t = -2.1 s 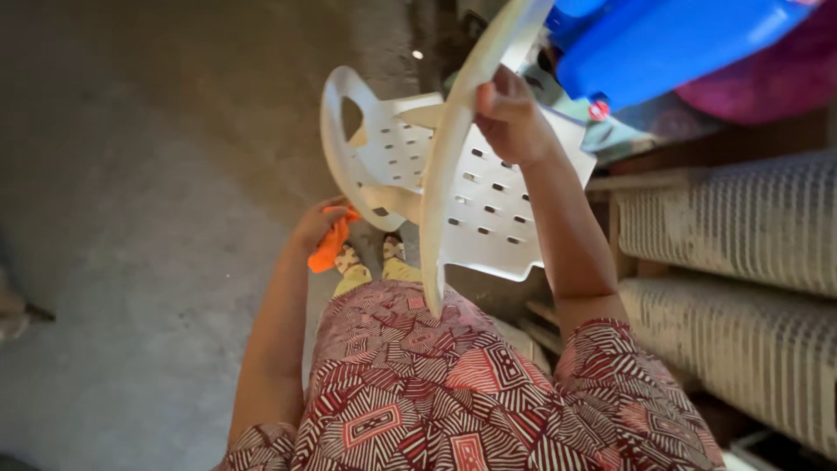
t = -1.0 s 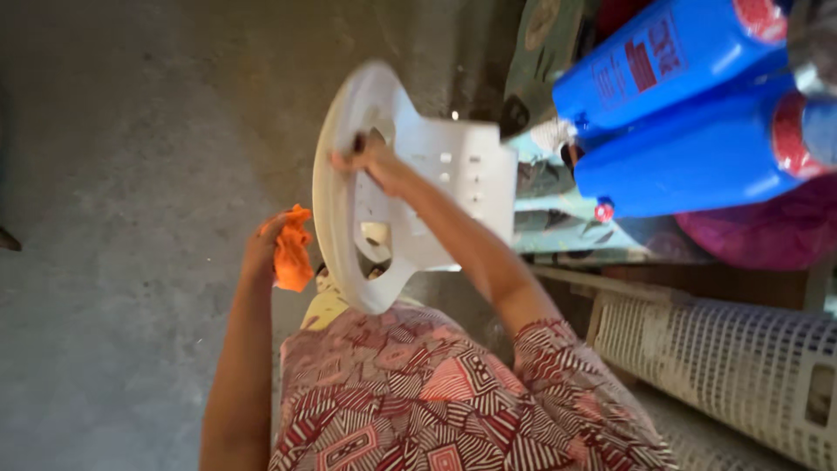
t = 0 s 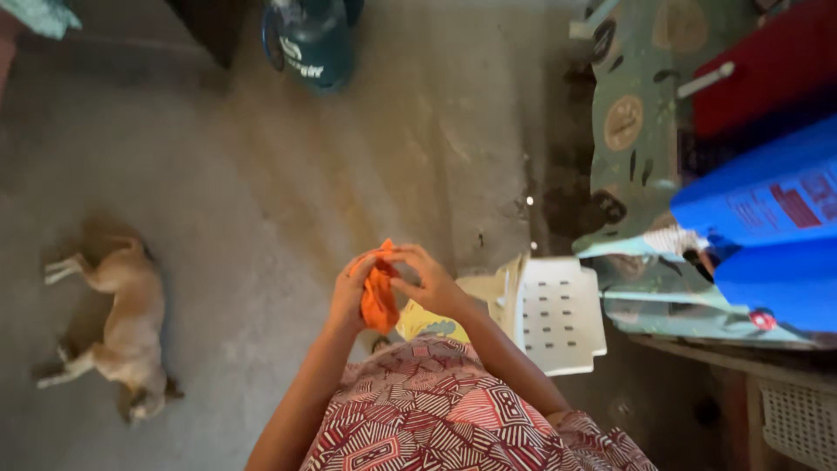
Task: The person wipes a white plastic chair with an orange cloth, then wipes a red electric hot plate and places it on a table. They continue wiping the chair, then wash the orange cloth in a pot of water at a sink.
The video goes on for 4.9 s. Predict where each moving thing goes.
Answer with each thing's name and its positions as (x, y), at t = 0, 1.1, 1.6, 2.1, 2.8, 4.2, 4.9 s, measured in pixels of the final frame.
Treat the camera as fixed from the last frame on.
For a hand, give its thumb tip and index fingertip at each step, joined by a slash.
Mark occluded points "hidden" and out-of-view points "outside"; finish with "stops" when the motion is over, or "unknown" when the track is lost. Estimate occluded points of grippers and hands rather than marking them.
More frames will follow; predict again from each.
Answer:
orange cloth: (379, 293) outside outside outside outside outside outside
left hand: (372, 258)/(384, 254) outside outside outside outside outside outside
right hand: (394, 281)/(387, 256) outside outside outside outside outside outside

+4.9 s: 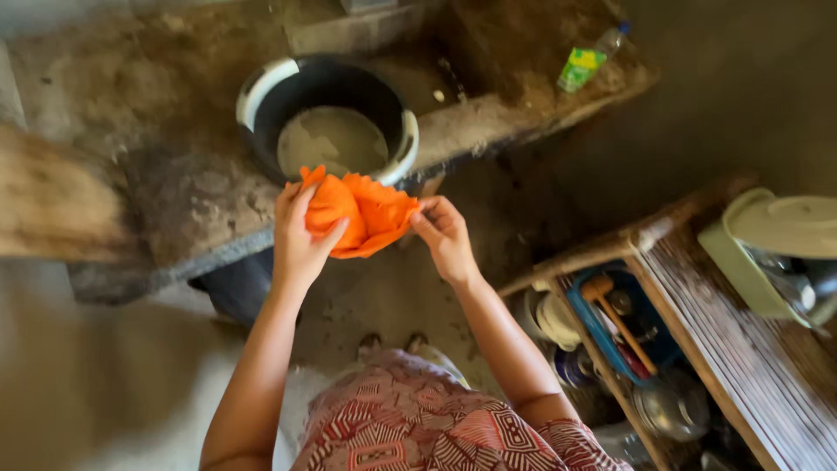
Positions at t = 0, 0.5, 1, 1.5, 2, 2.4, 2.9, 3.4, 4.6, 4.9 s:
orange cloth: (357, 213) (401, 160) (400, 153) (352, 121) (340, 131) (340, 131) (340, 131) (386, 80) (395, 58) (392, 40)
black basin with gray handles: (328, 126) (328, 126) (328, 126) (328, 126) (321, 137) (368, 60) (393, 68) (392, 77) stops
left hand: (344, 220)/(317, 183) (391, 163)/(375, 139) (390, 170)/(375, 143) (328, 109)/(307, 90) (289, 161)/(245, 137) (326, 76)/(291, 31) (358, 85)/(347, 54) (391, 113)/(378, 99) (378, 81)/(383, 89) (391, 58)/(382, 47)
right hand: (417, 213)/(417, 209) (428, 163)/(427, 155) (415, 168)/(431, 144) (397, 107)/(400, 99) (389, 100)/(390, 75) (436, 40)/(438, 15) (441, 58)/(443, 37) (401, 104)/(395, 103) (391, 63)/(389, 69) (398, 62)/(393, 66)

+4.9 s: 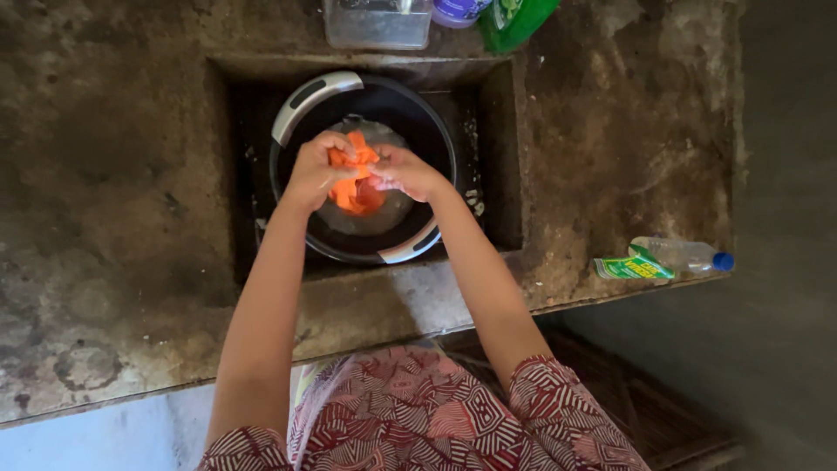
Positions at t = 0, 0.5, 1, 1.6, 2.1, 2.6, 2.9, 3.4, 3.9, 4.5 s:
orange cloth: (354, 174) (372, 171) (381, 180) (363, 160) (356, 170) (358, 163) (348, 143) (354, 150) (359, 161) (370, 157)
left hand: (355, 173)/(347, 152) (354, 176)/(348, 158) (347, 180)/(351, 141) (336, 159)/(334, 128) (349, 166)/(348, 146) (339, 151)/(363, 149) (356, 153)/(368, 155) (361, 173)/(343, 139) (366, 179)/(346, 157) (348, 138)/(370, 131)
right hand: (373, 163)/(369, 154) (387, 171)/(406, 152) (389, 166)/(386, 159) (395, 144)/(391, 126) (370, 150)/(373, 142) (337, 144)/(350, 152) (345, 153)/(353, 158) (382, 153)/(384, 142) (372, 153)/(376, 148) (373, 131)/(373, 130)

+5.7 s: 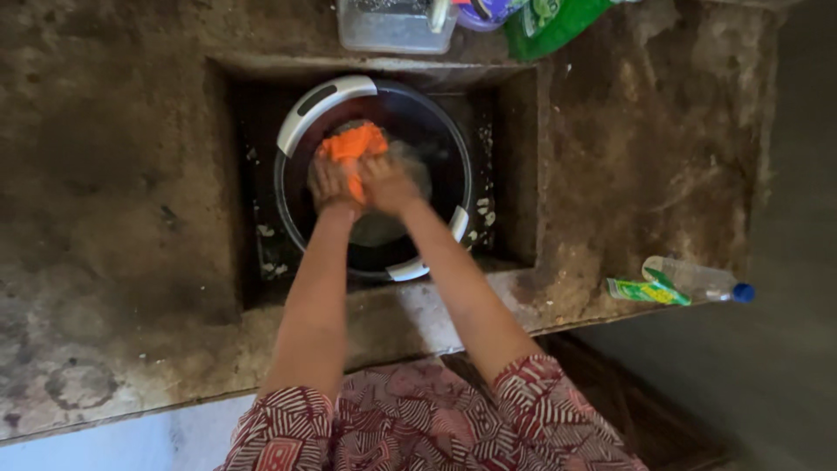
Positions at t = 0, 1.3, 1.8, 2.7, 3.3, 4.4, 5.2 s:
orange cloth: (353, 154) (357, 168) (354, 175) (357, 207) (354, 208) (332, 252) (360, 198)
black basin with gray handles: (373, 178) (373, 178) (373, 178) (373, 178) (373, 178) (392, 154) (381, 152)
left hand: (359, 196)/(340, 160) (348, 176)/(334, 156) (364, 192)/(354, 152) (368, 151)/(382, 171) (372, 165)/(351, 171) (321, 209)/(315, 205) (347, 156)/(342, 160)
right hand: (372, 186)/(369, 164) (374, 180)/(384, 149) (373, 184)/(379, 156) (355, 205)/(356, 214) (380, 242)/(375, 232) (473, 261)/(483, 269) (460, 161)/(478, 136)

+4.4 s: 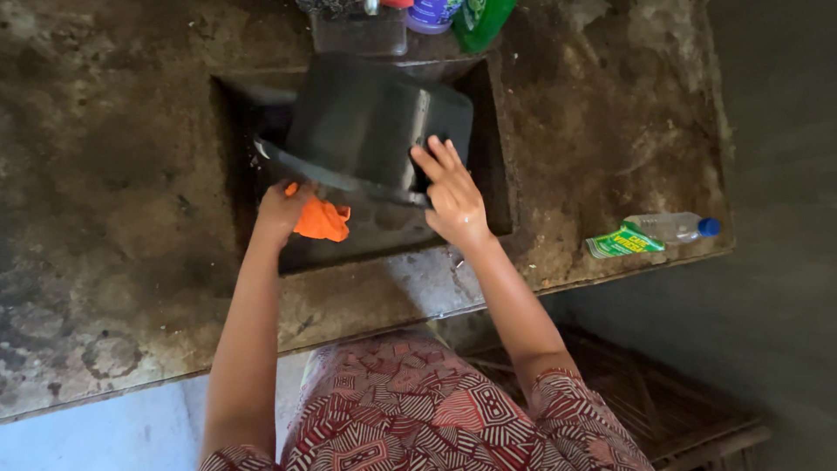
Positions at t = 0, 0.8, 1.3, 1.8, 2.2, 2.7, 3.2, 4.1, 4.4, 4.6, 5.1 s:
orange cloth: (320, 217) (339, 165) (333, 142) (333, 142) (333, 142) (340, 152) (362, 137) (367, 159) (364, 166) (366, 158) (383, 151)
left hand: (311, 186)/(308, 187) (327, 136)/(326, 144) (368, 71)/(367, 70) (354, 83)/(359, 84) (351, 97)/(357, 93) (327, 125)/(328, 118) (360, 145)/(359, 140) (354, 113)/(356, 108) (356, 116)/(356, 110) (354, 118)/(353, 108) (374, 148)/(361, 140)
right hand: (431, 194)/(436, 194) (433, 143)/(445, 120) outside (370, 81)/(362, 73) (373, 100)/(361, 91) (357, 156)/(363, 146) (377, 121)/(380, 111) (383, 131)/(378, 120) (383, 168)/(383, 155) (381, 144)/(382, 136) (394, 129)/(397, 117)

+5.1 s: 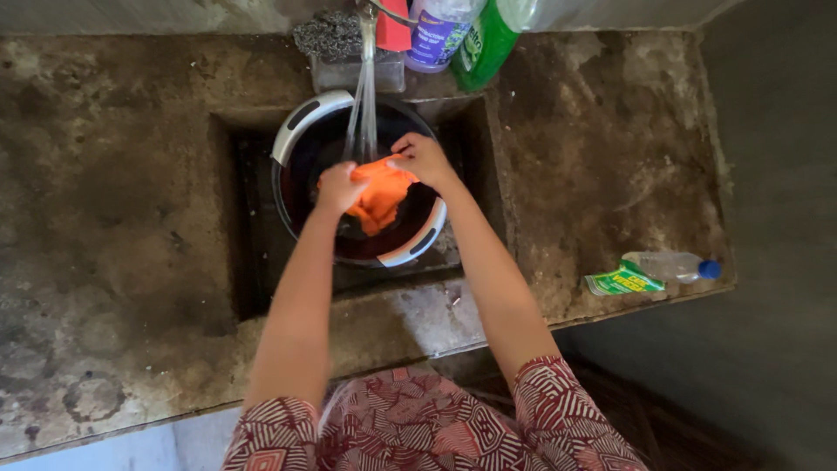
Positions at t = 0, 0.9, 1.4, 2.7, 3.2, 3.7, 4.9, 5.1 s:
orange cloth: (378, 191) (361, 191) (339, 181) (358, 177) (370, 186) (359, 178) (368, 189) (346, 179)
left hand: (371, 179)/(358, 172) (321, 169)/(310, 138) (349, 207)/(332, 173) (351, 173)/(365, 170) (351, 181)/(338, 165) (349, 206)/(340, 179) (354, 183)/(342, 170) (354, 203)/(357, 174)
right hand: (391, 163)/(395, 150) (407, 155)/(404, 148) (367, 187)/(365, 172) (346, 185)/(360, 175) (386, 174)/(401, 156) (389, 201)/(392, 185) (395, 184)/(399, 161) (379, 203)/(377, 184)

